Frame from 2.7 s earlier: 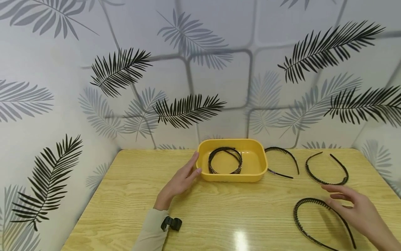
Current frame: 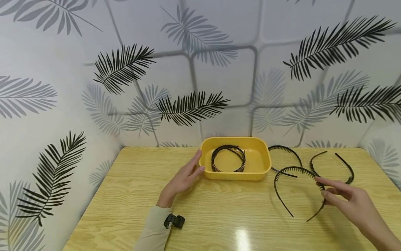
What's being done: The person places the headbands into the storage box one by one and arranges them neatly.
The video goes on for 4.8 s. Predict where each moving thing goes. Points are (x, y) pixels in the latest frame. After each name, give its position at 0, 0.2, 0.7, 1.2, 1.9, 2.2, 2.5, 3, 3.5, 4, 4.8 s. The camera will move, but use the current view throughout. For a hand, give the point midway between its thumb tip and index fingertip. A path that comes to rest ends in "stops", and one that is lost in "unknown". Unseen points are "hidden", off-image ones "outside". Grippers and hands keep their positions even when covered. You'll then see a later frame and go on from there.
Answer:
black toothed headband: (300, 190) (296, 186) (291, 179) (282, 166) (263, 151) (253, 147) (245, 146) (235, 146) (229, 150) (229, 152) (228, 155)
right hand: (308, 179) (306, 176) (301, 169) (293, 160) (275, 147) (267, 142) (258, 141) (248, 142) (242, 145) (242, 146) (241, 148)

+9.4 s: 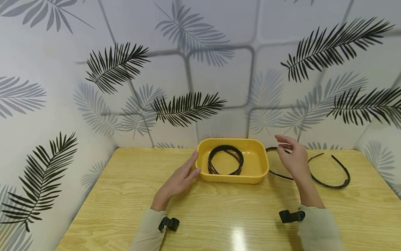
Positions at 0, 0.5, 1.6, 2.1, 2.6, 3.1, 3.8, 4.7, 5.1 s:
black toothed headband: (279, 162) (279, 162) (281, 162) (280, 164) (282, 165) (282, 167) (283, 171) (288, 149) (269, 152)
right hand: (272, 140) (281, 146) (281, 154) (284, 156) (285, 155) (287, 155) (289, 159) (297, 145) (280, 148)

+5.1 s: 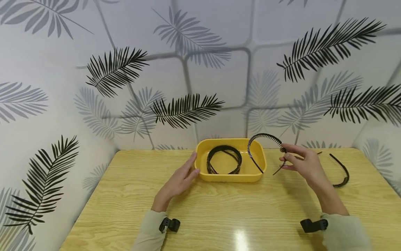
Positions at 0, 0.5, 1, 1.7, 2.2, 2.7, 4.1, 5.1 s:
black toothed headband: (267, 151) (249, 153) (234, 153) (225, 155) stops
right hand: (278, 147) (261, 147) (247, 145) (238, 147) (236, 148) (235, 148) (236, 150) (252, 148)

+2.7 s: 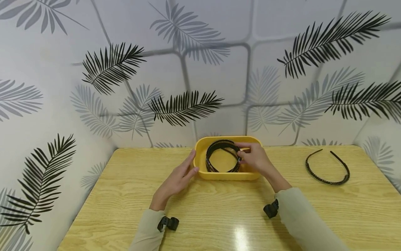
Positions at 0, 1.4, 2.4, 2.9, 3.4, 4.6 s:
right hand: (235, 146) (235, 148) (251, 146) (279, 148) (299, 149) (335, 156)

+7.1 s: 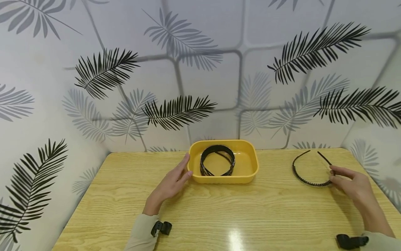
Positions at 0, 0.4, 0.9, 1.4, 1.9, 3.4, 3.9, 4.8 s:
black toothed headband: hidden (313, 169) (314, 168) (312, 166) (302, 161) (290, 161) stops

